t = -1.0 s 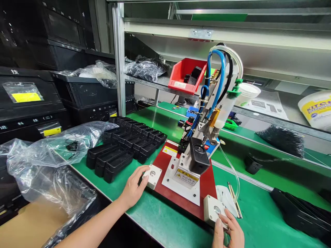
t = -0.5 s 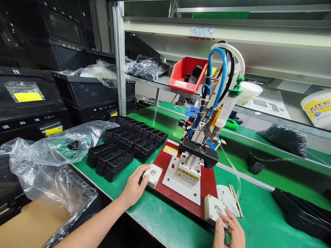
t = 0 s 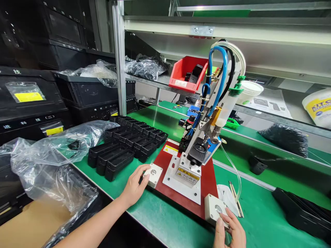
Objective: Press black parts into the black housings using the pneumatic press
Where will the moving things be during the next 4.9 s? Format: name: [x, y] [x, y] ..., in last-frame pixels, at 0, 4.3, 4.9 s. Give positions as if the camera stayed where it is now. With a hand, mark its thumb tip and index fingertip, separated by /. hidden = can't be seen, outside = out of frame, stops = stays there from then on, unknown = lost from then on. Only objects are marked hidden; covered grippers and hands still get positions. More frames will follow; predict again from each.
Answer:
black plastic housing: hidden outside [213, 166]
left hand: [147, 175]/[151, 168] outside [205, 179]/[202, 153]
right hand: [219, 221]/[221, 215] outside [217, 177]/[224, 154]

